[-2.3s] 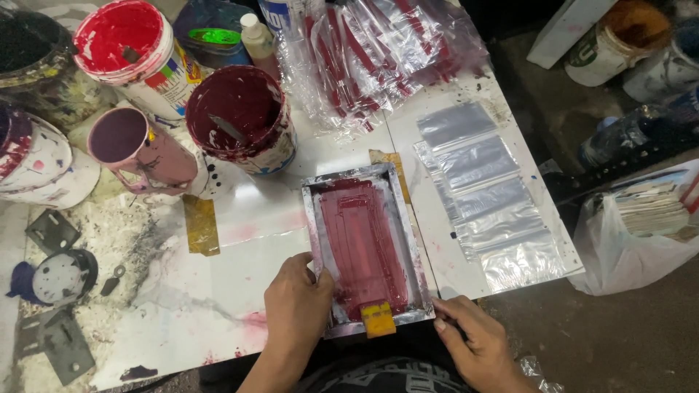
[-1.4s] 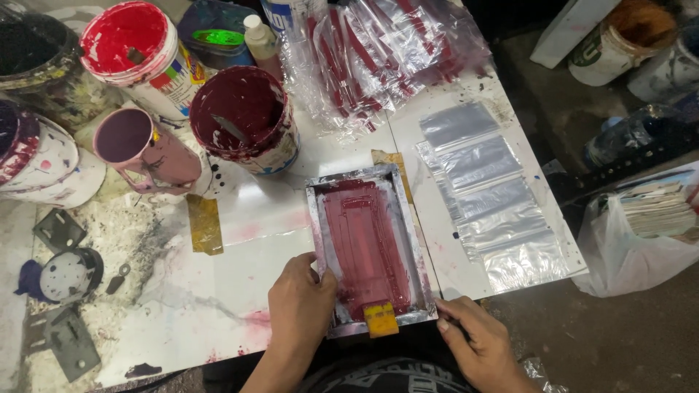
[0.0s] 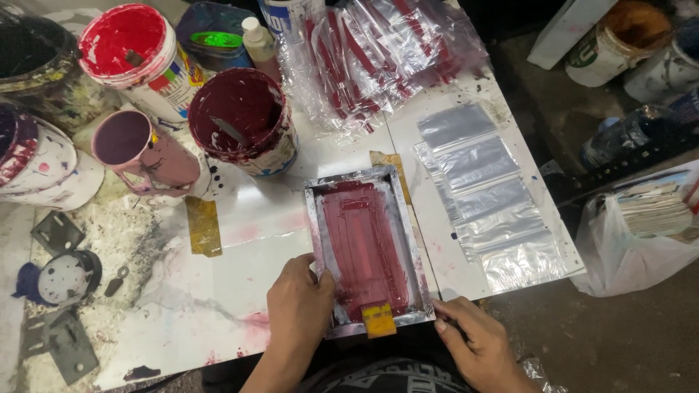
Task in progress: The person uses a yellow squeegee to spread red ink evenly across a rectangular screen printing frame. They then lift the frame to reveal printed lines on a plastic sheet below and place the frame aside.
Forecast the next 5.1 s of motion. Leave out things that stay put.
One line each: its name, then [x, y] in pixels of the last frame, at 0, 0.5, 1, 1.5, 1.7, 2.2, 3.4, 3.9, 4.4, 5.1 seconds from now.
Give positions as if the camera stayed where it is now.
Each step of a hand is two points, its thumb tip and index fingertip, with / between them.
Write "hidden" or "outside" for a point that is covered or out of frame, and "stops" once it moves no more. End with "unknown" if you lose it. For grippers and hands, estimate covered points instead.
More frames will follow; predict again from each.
small yellow squeegee: [379, 320] [379, 320] [379, 320] [379, 320] [379, 320] [379, 320] [379, 320] [375, 262] [346, 191] [347, 202]
left hand: [323, 273]/[314, 257] [322, 274]/[312, 258] [322, 274]/[314, 258] [322, 276]/[315, 259] [326, 274]/[315, 261] [247, 298]/[242, 282] [351, 323]/[320, 258] [349, 340]/[321, 262] stops
right hand: [440, 324]/[433, 299] [439, 324]/[433, 301] [439, 323]/[431, 300] [440, 322]/[433, 303] [431, 319]/[431, 289] [428, 316]/[427, 289] [411, 322]/[416, 288] [373, 274]/[367, 258] [346, 197]/[343, 192] [350, 207]/[342, 204]

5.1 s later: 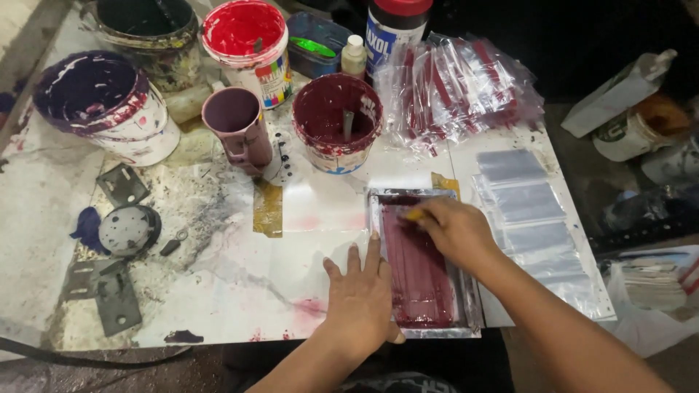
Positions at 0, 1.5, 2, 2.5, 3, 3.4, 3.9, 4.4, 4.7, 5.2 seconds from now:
small yellow squeegee: [416, 214] [418, 203] [429, 243] [433, 303] [417, 218] [419, 201] [419, 274] [423, 222] [415, 211] [411, 206]
right hand: [421, 219]/[412, 215] [425, 206]/[420, 199] [435, 254]/[430, 247] [432, 304]/[439, 310] [421, 220]/[418, 215] [429, 203]/[423, 197] [438, 282]/[419, 271] [432, 224]/[422, 222] [418, 212]/[415, 210] [417, 208]/[417, 207]

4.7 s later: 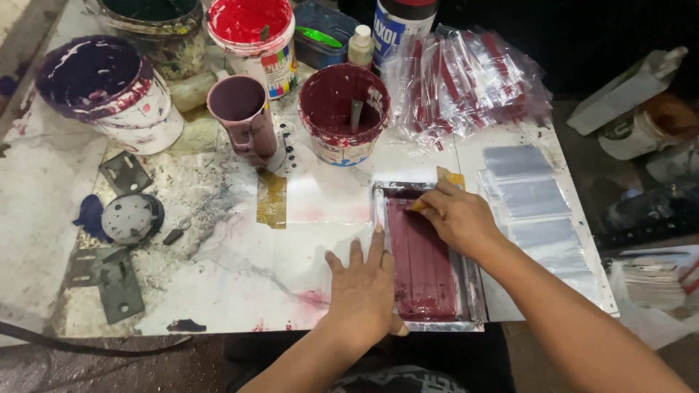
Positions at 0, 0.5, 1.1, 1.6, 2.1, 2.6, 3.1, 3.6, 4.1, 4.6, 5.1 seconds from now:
small yellow squeegee: [419, 205] [415, 200] [433, 236] [418, 208] [421, 245] [423, 224] [415, 208] [416, 203] [422, 281] [419, 214] [427, 296]
left hand: [406, 336]/[385, 255] [406, 335]/[385, 257] [408, 335]/[387, 253] [407, 334]/[385, 255] [406, 334]/[386, 256] [407, 333]/[384, 255] [407, 336]/[391, 251] [426, 331]/[391, 251] stops
right hand: [422, 207]/[419, 204] [421, 202]/[421, 201] [445, 240]/[437, 236] [421, 207]/[421, 204] [435, 262]/[416, 240] [432, 225]/[424, 220] [420, 210]/[426, 210] [420, 203]/[425, 207] [439, 291]/[437, 285] [428, 216]/[418, 212] [446, 308]/[428, 293]

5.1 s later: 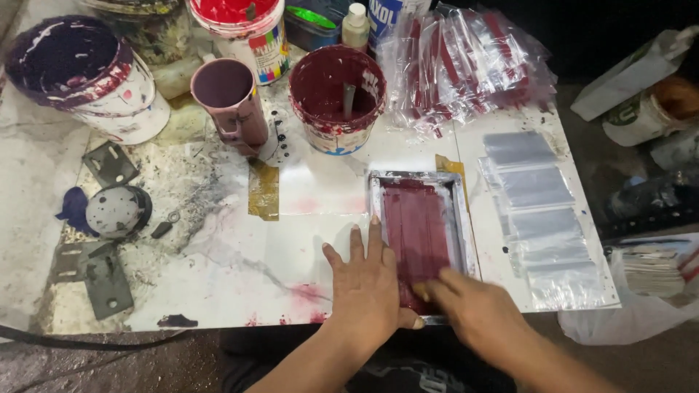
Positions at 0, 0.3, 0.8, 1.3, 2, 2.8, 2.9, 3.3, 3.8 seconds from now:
small yellow squeegee: [424, 290] [424, 314] [425, 313] [423, 196] [419, 195] [423, 312] [424, 312] [422, 229] [422, 293]
right hand: [443, 303]/[424, 287] [440, 320]/[428, 312] [436, 317]/[427, 312] [433, 200]/[427, 187] [427, 197]/[426, 190] [434, 311]/[431, 312] [436, 308]/[438, 316] [427, 230]/[422, 226] [433, 298]/[423, 290]

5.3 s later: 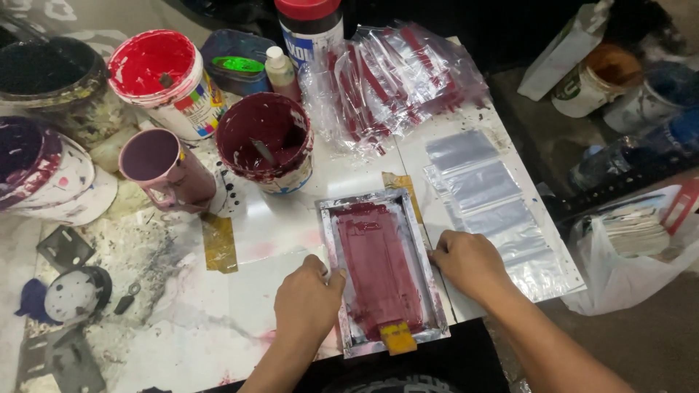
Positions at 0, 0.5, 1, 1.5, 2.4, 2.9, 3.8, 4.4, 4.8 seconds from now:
small yellow squeegee: [398, 337] [398, 337] [397, 338] [397, 336] [395, 332] [395, 330] [392, 332] [388, 337] [380, 343]
left hand: [338, 270]/[323, 281] [336, 277]/[326, 292] [333, 279]/[326, 293] [332, 275]/[328, 288] [334, 273]/[329, 281] [333, 273]/[328, 284] [332, 271]/[328, 284] [330, 275]/[325, 288] [317, 278]/[309, 293]

